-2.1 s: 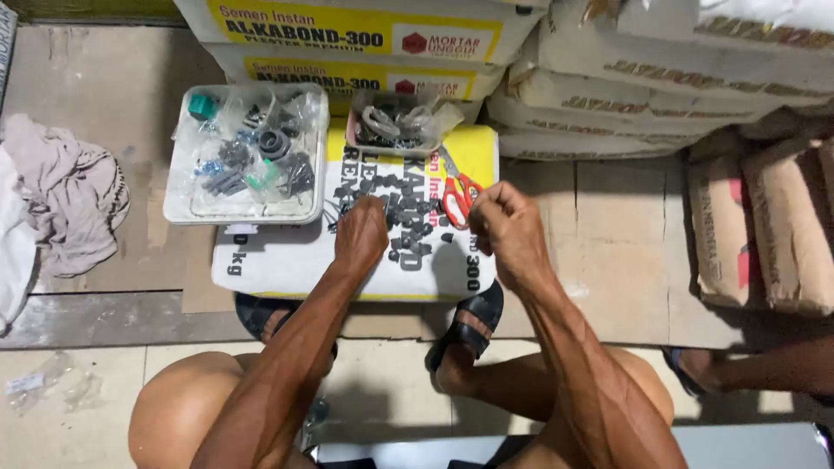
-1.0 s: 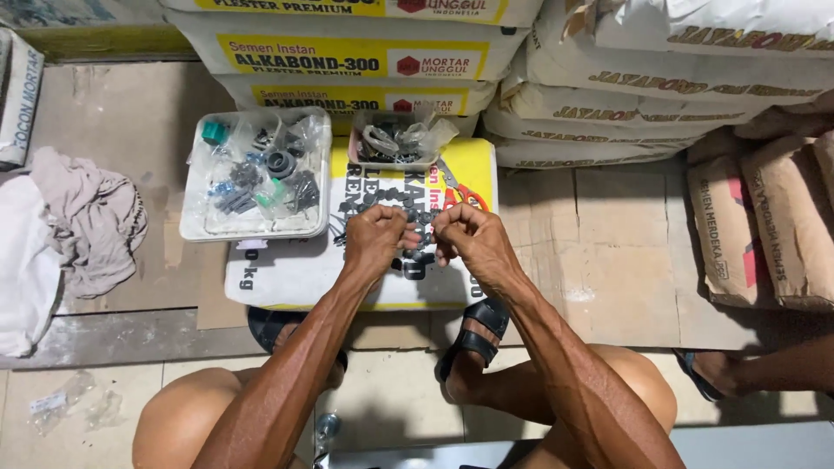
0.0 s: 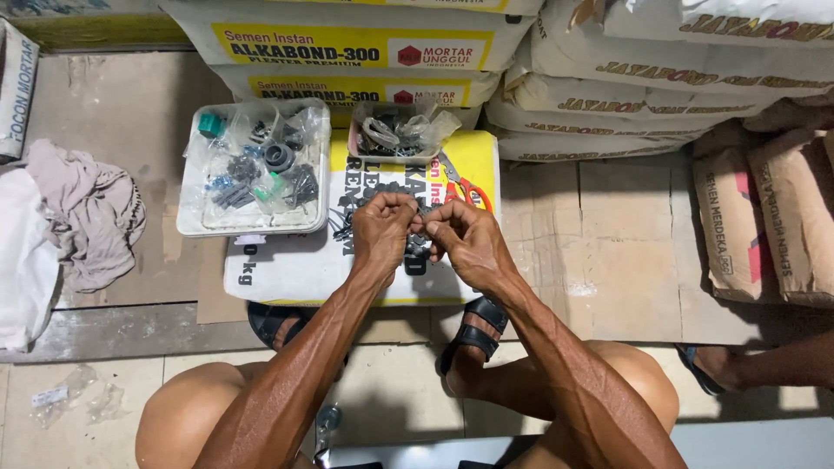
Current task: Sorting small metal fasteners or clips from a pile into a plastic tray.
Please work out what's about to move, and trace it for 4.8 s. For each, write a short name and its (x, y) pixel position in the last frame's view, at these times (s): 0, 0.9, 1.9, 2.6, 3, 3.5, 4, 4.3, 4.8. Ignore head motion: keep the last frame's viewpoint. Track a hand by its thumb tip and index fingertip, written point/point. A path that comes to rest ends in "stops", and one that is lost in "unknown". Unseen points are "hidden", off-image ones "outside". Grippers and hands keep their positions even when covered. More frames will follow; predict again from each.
left hand: (413, 204)/(413, 202) (414, 201)/(414, 197) (407, 207)/(403, 209) (361, 215)/(368, 211) (369, 208)/(367, 210) (378, 199)/(371, 197) (409, 197)/(406, 191) (416, 207)/(415, 203) (426, 204)/(425, 202)
right hand: (429, 225)/(424, 224) (413, 232)/(420, 195) (409, 227)/(415, 196) (439, 223)/(437, 211) (436, 222)/(435, 211) (435, 230)/(434, 220) (418, 225)/(427, 207) (425, 219)/(433, 203) (433, 216)/(438, 204)

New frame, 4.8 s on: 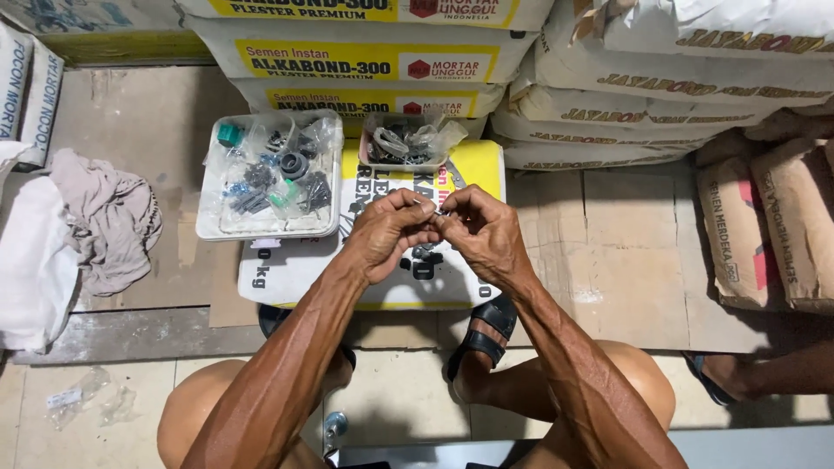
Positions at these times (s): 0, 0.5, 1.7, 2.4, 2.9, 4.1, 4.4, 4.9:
left hand: (432, 207)/(431, 205) (440, 208)/(440, 213) (442, 212)/(445, 209) (430, 212)/(427, 212) (404, 208)/(400, 209) (419, 195)/(417, 197) (416, 209)/(414, 210) (418, 203)/(417, 200)
right hand: (439, 218)/(444, 207) (453, 215)/(462, 201) (440, 228)/(442, 212) (441, 214)/(452, 216) (474, 209)/(477, 210) (444, 221)/(448, 220) (446, 221)/(448, 219) (449, 214)/(439, 210)

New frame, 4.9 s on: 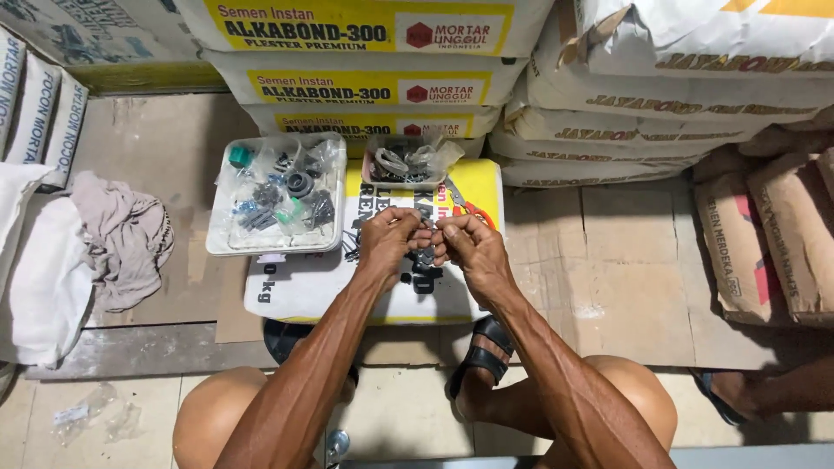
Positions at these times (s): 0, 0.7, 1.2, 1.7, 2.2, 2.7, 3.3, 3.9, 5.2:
small metal fastener: (435, 227) (436, 219) (442, 208) (441, 207) (447, 207) (448, 213) hidden hidden (429, 229)
left hand: (417, 218)/(416, 215) (425, 211)/(423, 207) (433, 205)/(437, 200) (431, 200)/(434, 195) (443, 199)/(445, 199) (444, 216)/(444, 216) (368, 230)/(369, 228) (369, 254)/(368, 247) (400, 228)/(394, 232)
right hand: (447, 228)/(437, 224) (443, 222)/(438, 213) (442, 221)/(441, 197) (439, 222)/(444, 194) (451, 218)/(455, 193) (451, 210)/(452, 214) (428, 226)/(425, 220) (431, 233)/(427, 227) (438, 234)/(432, 228)

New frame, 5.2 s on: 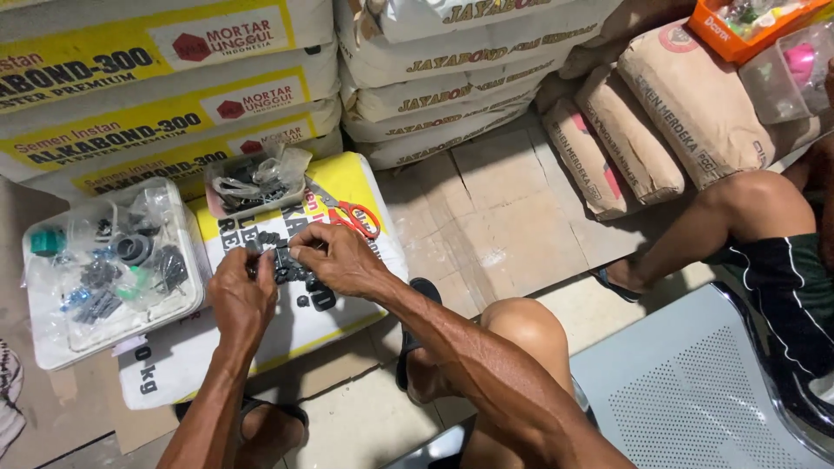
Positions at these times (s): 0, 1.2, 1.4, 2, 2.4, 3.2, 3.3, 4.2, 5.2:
left hand: (267, 255)/(263, 261) (292, 255)/(290, 260) (291, 257)/(291, 259) (287, 243)/(285, 252) (301, 250)/(292, 261) (260, 259)/(262, 267) (285, 269)/(287, 275) (299, 306)/(296, 299) (278, 240)/(285, 246)
right hand: (299, 250)/(292, 245) (286, 257)/(290, 253) (288, 257)/(290, 250) (294, 252)/(293, 247) (296, 263)/(298, 258) (313, 239)/(313, 233) (316, 240)/(316, 235) (318, 239)/(317, 233) (286, 235)/(283, 231)

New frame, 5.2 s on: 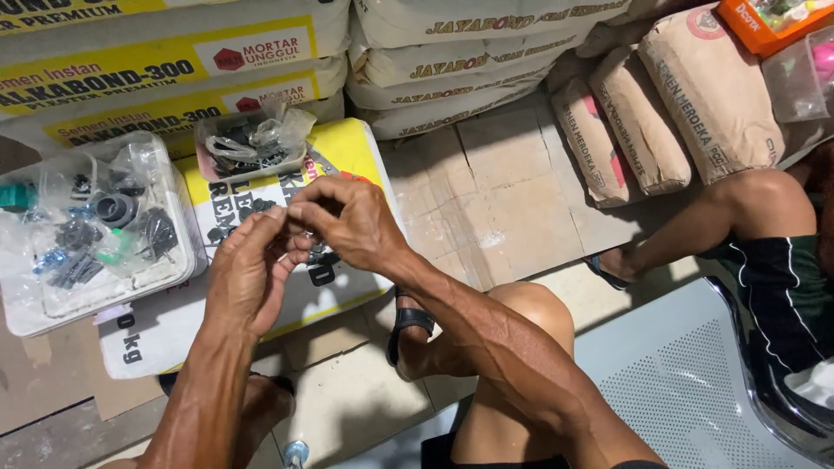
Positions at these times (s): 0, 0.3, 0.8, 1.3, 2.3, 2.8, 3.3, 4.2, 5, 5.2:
small metal fastener: hidden (292, 192) (282, 203) (283, 211) (276, 201) (282, 199) (288, 206) (293, 192) (271, 214) hidden
small dark plastic clip: hidden (270, 204) (276, 197) (277, 203) (268, 195) (274, 192) (282, 199) (287, 183) hidden hidden
left hand: (284, 212)/(290, 219) (271, 208)/(265, 207) (272, 202)/(266, 198) (272, 203)/(265, 198) (264, 192)/(260, 185) (268, 197)/(272, 186) (276, 207)/(282, 197) (288, 196)/(287, 188) (260, 207)/(267, 214) (249, 236)/(251, 237)
right hand: (295, 207)/(291, 203) (304, 197)/(294, 188) (299, 206)/(288, 196) (294, 217)/(285, 212) (285, 210)/(271, 209) (295, 203)/(282, 207) (297, 204)/(287, 211) (294, 211)/(287, 175) (284, 211)/(282, 210) (287, 229)/(286, 226)

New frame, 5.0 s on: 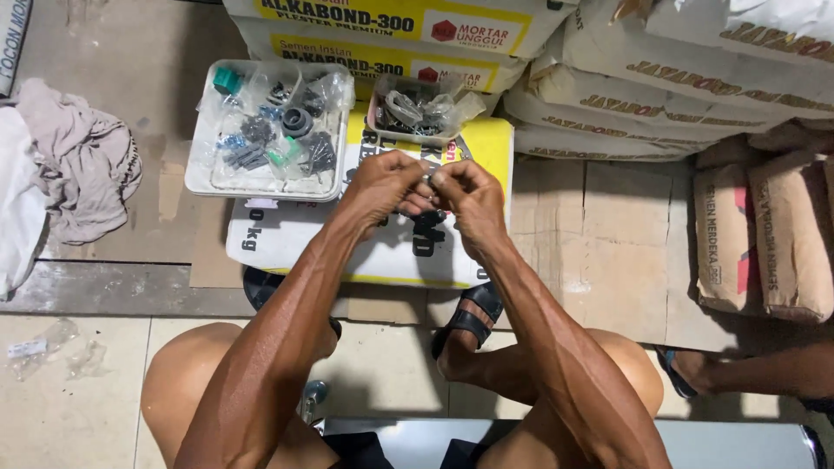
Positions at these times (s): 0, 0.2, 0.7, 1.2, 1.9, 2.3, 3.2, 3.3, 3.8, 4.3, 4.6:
small metal fastener: (429, 175) hidden hidden hidden hidden (403, 187) (464, 192) (471, 184) (461, 196) (461, 198) hidden
left hand: (428, 165)/(425, 173) (389, 186)/(389, 187) (380, 203)/(383, 201) (388, 209)/(389, 203) (382, 205)/(375, 198) (397, 189)/(398, 182) (460, 193)/(459, 189) (467, 188)/(467, 183) (458, 197)/(452, 195) (451, 197)/(453, 192) (476, 182)/(477, 182)
right hand: (440, 176)/(437, 175) (424, 193)/(425, 191) (395, 203)/(388, 201) (401, 205)/(395, 201) (400, 202)/(396, 197) (407, 196)/(401, 183) (460, 195)/(466, 188) (471, 190)/(474, 180) (459, 199)/(464, 195) (458, 200)/(459, 196) (473, 186)/(475, 188)

